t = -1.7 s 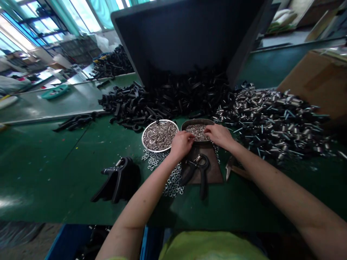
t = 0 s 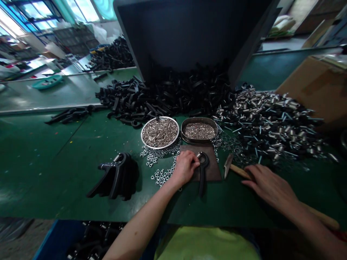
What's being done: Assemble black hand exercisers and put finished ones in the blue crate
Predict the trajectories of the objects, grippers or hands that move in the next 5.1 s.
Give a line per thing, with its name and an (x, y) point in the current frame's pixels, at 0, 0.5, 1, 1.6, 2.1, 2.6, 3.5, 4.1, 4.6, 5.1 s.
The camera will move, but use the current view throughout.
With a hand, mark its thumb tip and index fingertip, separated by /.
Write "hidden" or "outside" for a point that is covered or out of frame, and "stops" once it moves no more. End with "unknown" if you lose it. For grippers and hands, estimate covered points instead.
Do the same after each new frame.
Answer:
wooden-handled hammer: (243, 173) (238, 147) (218, 158) (226, 166) (244, 178) (241, 183) stops
black hand exerciser: (201, 168) (202, 166) (202, 168) (199, 168) (184, 156) (135, 163) (93, 176) (105, 207) (114, 205) hidden
stack of black hand exercisers: (115, 177) (115, 177) (115, 177) (115, 177) (115, 177) (115, 177) (102, 185) (102, 191) (110, 190) outside
left hand: (198, 163)/(198, 164) (198, 163)/(197, 159) (198, 165)/(194, 159) (193, 173)/(189, 170) (190, 164)/(189, 168) (130, 164)/(130, 163) (85, 184)/(103, 178) (116, 217)/(119, 192) (127, 212)/(125, 196) outside
right hand: (242, 177)/(244, 174) (236, 160)/(228, 149) (224, 163)/(218, 159) (225, 174)/(217, 165) (248, 186)/(246, 175) (202, 176)/(198, 168) (92, 182)/(101, 160) (92, 218)/(109, 167) (106, 213)/(113, 172) outside/(80, 237)

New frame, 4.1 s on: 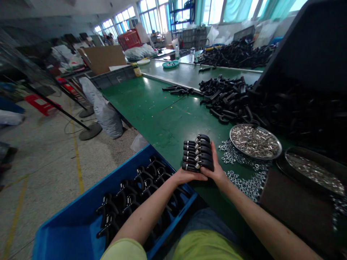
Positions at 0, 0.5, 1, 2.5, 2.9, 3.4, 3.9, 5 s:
stack of black hand exercisers: (197, 154) (197, 159) (122, 197) outside (113, 258) outside hidden hidden
left hand: (208, 180)/(210, 164) (211, 183)/(214, 170) (127, 208)/(128, 194) (112, 259)/(119, 258) (120, 251)/(127, 253) (118, 257)/outside (243, 164)/(241, 160) (302, 142)/(295, 145)
right hand: (199, 167)/(212, 142) (201, 170)/(213, 147) (177, 197)/(176, 170) (180, 194)/(176, 178) (181, 192)/(176, 178) (185, 194)/(180, 182) (255, 249)/(238, 222) outside

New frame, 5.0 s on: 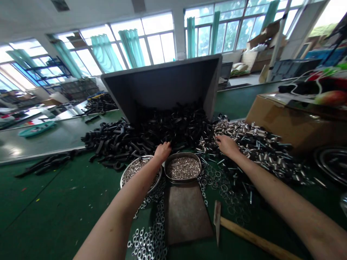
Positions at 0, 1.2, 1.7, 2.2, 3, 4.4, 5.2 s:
black plastic exerciser handle: hidden (121, 255) outside outside (174, 259) (178, 246) (165, 258)
metal coil spring: hidden (197, 228) outside outside (177, 257) (182, 227) (168, 232)
left hand: (169, 149)/(170, 152) (123, 249)/(129, 242) outside/(143, 249) outside outside (187, 246)/(187, 251) (163, 222)/(166, 236)
right hand: (217, 142)/(215, 139) (196, 228)/(197, 221) outside/(168, 257) outside/(170, 259) (177, 257)/outside (182, 246)/(182, 247) (210, 163)/(202, 162)

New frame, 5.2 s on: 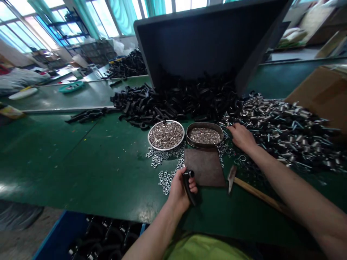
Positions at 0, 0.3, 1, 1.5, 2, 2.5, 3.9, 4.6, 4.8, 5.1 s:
black plastic exerciser handle: (188, 188) (191, 187) (190, 182) (190, 183) (189, 183) (191, 175) (198, 177) (199, 178) (199, 178) (189, 170)
metal coil spring: (191, 174) (192, 172) (185, 166) (184, 168) (183, 167) (195, 161) hidden (202, 165) (202, 165) (196, 162)
adjusting screw with black knob: (227, 127) (215, 158) (196, 180) (197, 182) (197, 180) (194, 172) (199, 176) hidden hidden hidden
left hand: (186, 168)/(190, 175) (187, 168)/(190, 174) (190, 172)/(192, 176) (190, 174)/(191, 178) (189, 172)/(190, 176) (203, 181)/(191, 170) (202, 186)/(195, 171) (204, 187)/(200, 165) (203, 187)/(200, 165) (197, 169)/(192, 160)
right hand: (235, 134)/(226, 132) (224, 158)/(219, 153) (198, 180)/(195, 177) (201, 176)/(197, 177) (196, 182)/(195, 174) (197, 165)/(196, 174) (199, 165)/(195, 164) (203, 141)/(202, 141) (202, 139)/(203, 139) (208, 134)/(207, 134)

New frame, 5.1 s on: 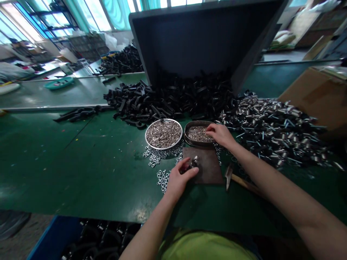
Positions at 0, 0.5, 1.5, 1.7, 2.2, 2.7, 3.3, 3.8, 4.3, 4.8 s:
wooden-handled hammer: (247, 185) (245, 184) (241, 181) (250, 183) (222, 163) (240, 176) (245, 178) stops
black plastic exerciser handle: (189, 168) (190, 178) (198, 174) (198, 173) (197, 173) (195, 171) (207, 186) (207, 181) (201, 192) (210, 205)
metal coil spring: (196, 160) (191, 156) (203, 163) (203, 163) (203, 163) (200, 161) (205, 163) (203, 160) (197, 162) (201, 169)
adjusting screw with black knob: hidden (185, 162) (200, 174) (201, 174) (200, 174) (198, 170) (205, 168) (213, 166) (213, 176) (219, 185)
black hooked exerciser handle: hidden hidden hidden hidden hidden hidden hidden (130, 126) (184, 177) (190, 179)
left hand: (197, 167)/(191, 159) (181, 159)/(192, 164) (202, 183)/(195, 167) (203, 184)/(196, 168) (203, 184)/(196, 169) (203, 179)/(193, 166) (142, 131)/(148, 126) (124, 118)/(131, 118) (205, 186)/(193, 171) (213, 192)/(197, 170)
right hand: (207, 132)/(206, 132) (197, 162)/(197, 164) (239, 185)/(244, 181) (251, 186)/(254, 184) (230, 172)/(219, 160) (244, 181)/(240, 170) (207, 171)/(202, 168) (206, 165)/(202, 164) (201, 169)/(196, 170) (206, 176)/(202, 180)

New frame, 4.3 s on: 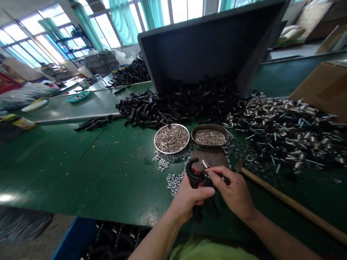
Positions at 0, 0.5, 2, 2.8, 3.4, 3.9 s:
black plastic exerciser handle: (211, 195) (221, 209) (210, 185) stops
metal coil spring: (205, 165) (210, 172) (205, 165) stops
adjusting screw with black knob: (222, 179) (229, 188) (213, 174) stops
black hooked exerciser handle: (194, 181) (199, 182) (196, 177) (196, 177) (195, 179) (199, 166)
left hand: (215, 189)/(202, 174) (223, 195)/(206, 173) (186, 153)/(185, 148) (171, 138)/(171, 142) (198, 169)/(196, 173) (202, 168)/(201, 170)
right hand: (209, 172)/(205, 174) (215, 179)/(211, 183) (200, 154)/(202, 156) (186, 139)/(185, 142) (203, 155)/(205, 158) (204, 161)/(202, 160)

